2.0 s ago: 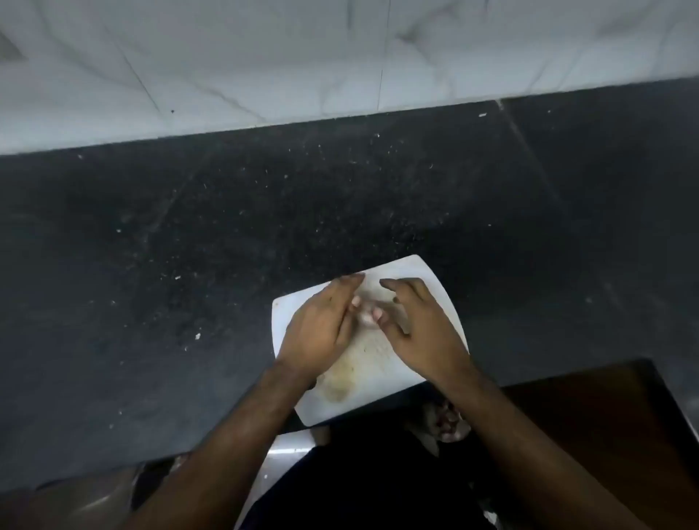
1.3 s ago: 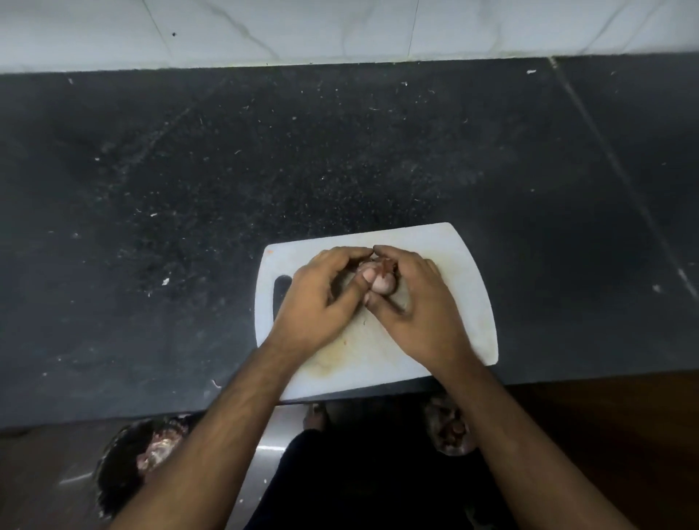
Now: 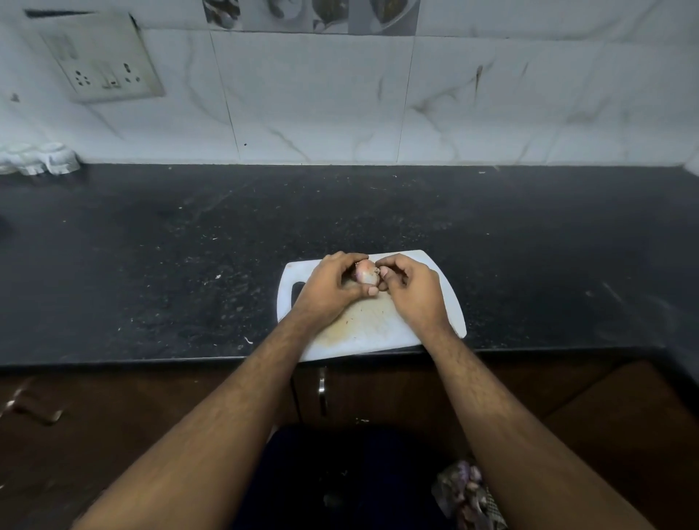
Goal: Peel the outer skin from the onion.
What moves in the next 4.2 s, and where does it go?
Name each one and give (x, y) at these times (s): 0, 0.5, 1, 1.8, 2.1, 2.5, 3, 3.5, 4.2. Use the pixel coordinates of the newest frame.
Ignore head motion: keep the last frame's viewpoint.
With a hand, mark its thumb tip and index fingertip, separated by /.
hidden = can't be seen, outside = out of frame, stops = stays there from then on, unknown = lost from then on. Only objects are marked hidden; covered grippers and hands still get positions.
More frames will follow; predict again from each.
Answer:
left hand: (378, 290)/(367, 259) (371, 278)/(363, 259) (370, 279)/(369, 254) (360, 274)/(365, 257) (356, 274)/(366, 254) (355, 270)/(363, 253) (361, 270)/(365, 258) stops
right hand: (388, 269)/(378, 267) (380, 271)/(377, 268) (380, 279)/(379, 280) (389, 268)/(385, 273) (401, 259)/(397, 265) (407, 268)/(405, 250) (381, 266)/(383, 273) (379, 272)/(376, 272) (379, 271)/(377, 276)

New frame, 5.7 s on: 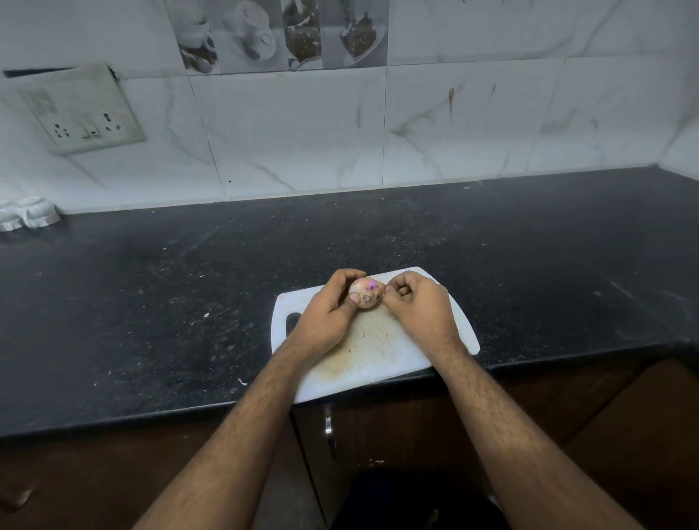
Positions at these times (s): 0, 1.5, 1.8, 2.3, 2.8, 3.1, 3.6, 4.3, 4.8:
left hand: (355, 294)/(365, 277) (367, 309)/(368, 281) (370, 296)/(353, 275) (364, 316)/(362, 282) (369, 313)/(365, 286) (368, 310)/(364, 284) (372, 308)/(365, 285) (365, 302)/(356, 269) (372, 302)/(365, 277)
right hand: (388, 290)/(389, 294) (374, 286)/(369, 280) (381, 282)/(379, 301) (380, 289)/(377, 289) (382, 293)/(379, 296) (376, 297)/(374, 295) (376, 296)/(376, 299) (384, 294)/(383, 300) (373, 288)/(371, 290)

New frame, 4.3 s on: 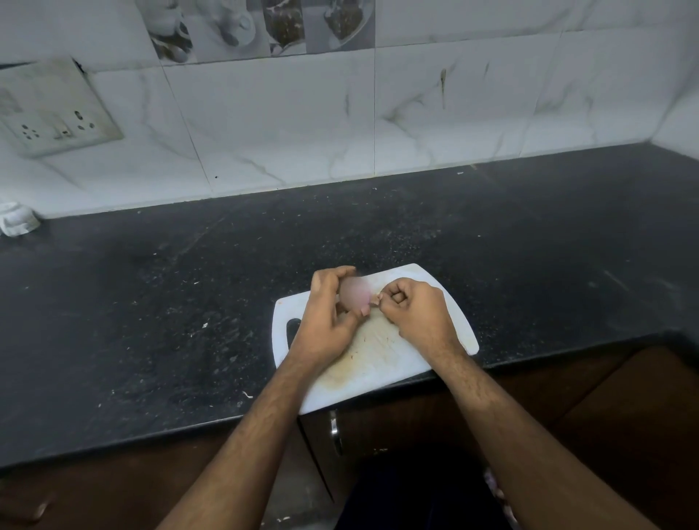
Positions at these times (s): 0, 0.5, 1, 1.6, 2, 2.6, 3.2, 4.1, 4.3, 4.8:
left hand: (364, 306)/(354, 273) (372, 306)/(363, 281) (373, 309)/(364, 278) (368, 312)/(366, 280) (365, 322)/(372, 286) (368, 320)/(365, 285) (365, 320)/(365, 286) (360, 316)/(351, 281) (357, 310)/(350, 280) (364, 316)/(365, 282)
right hand: (382, 296)/(382, 303) (372, 292)/(370, 293) (370, 298)/(373, 296) (378, 292)/(375, 290) (376, 299)/(372, 292) (378, 299)/(378, 299) (371, 297)/(375, 297) (385, 305)/(389, 306) (384, 302)/(373, 287) (375, 291)/(374, 286)

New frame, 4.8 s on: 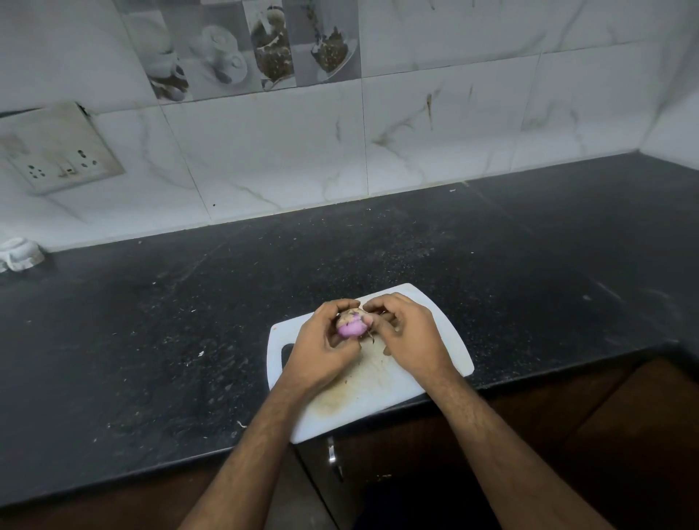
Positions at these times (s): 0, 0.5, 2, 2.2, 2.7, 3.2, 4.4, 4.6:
left hand: (357, 339)/(358, 304) (364, 330)/(359, 299) (369, 331)/(356, 305) (373, 332)/(358, 312) (374, 326)/(359, 321) (350, 310)/(339, 313) (370, 335)/(361, 306) (371, 336)/(360, 306)
right hand: (367, 314)/(366, 309) (366, 315)/(364, 310) (373, 313)/(367, 310) (375, 311)/(371, 313) (372, 307)/(369, 322) (370, 310)/(370, 329) (370, 314)/(367, 311) (370, 313)/(367, 316)

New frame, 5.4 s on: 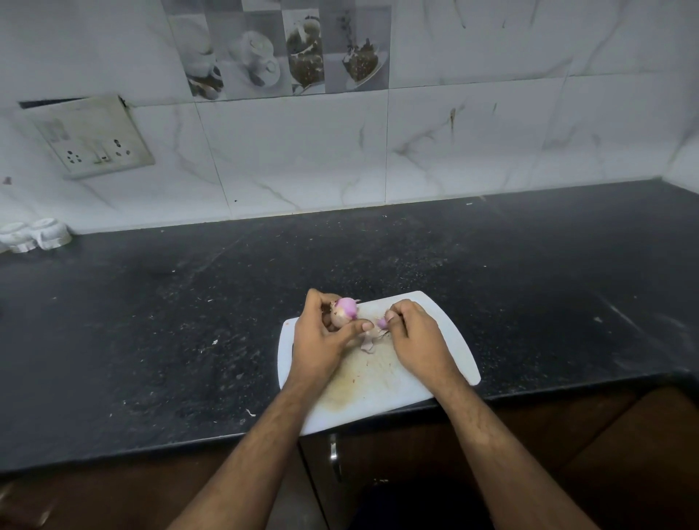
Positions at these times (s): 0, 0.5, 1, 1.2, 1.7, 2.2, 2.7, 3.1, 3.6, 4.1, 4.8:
small red onion: (344, 311) (356, 320) (357, 327) (359, 329) (361, 333) (355, 326) (344, 313) (345, 316) (362, 331) (366, 327) (356, 321)
left hand: (374, 324)/(344, 306) (383, 342)/(353, 320) (382, 343)/(354, 322) (390, 347)/(355, 322) (389, 349)/(352, 330) (387, 339)/(346, 322) (366, 317)/(340, 310) (370, 327)/(347, 311) (384, 344)/(359, 329) (386, 344)/(369, 316) (381, 334)/(359, 317)
right hand: (391, 312)/(387, 321) (378, 314)/(371, 308) (369, 329)/(369, 316) (372, 326)/(371, 322) (374, 321)/(371, 322) (378, 318)/(377, 328) (385, 318)/(382, 326) (375, 327)/(369, 320) (370, 324)/(365, 313) (377, 325)/(376, 320) (383, 318)/(380, 323)

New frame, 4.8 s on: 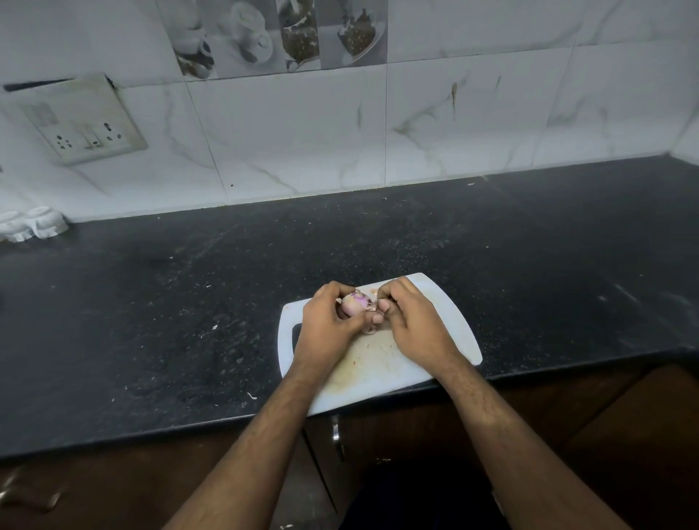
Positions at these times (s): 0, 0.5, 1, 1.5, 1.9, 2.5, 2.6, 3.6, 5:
left hand: (382, 316)/(360, 300) (370, 312)/(346, 293) (382, 328)/(360, 303) (379, 314)/(367, 288) (376, 306)/(368, 281) (376, 309)/(367, 286) (376, 310)/(368, 287) (377, 315)/(366, 292) (356, 288)/(365, 285)
right hand: (384, 300)/(381, 305) (389, 304)/(379, 295) (371, 305)/(369, 293) (379, 301)/(376, 298) (378, 298)/(374, 289) (379, 302)/(374, 297) (379, 302)/(374, 298) (378, 302)/(381, 304) (372, 305)/(368, 285)

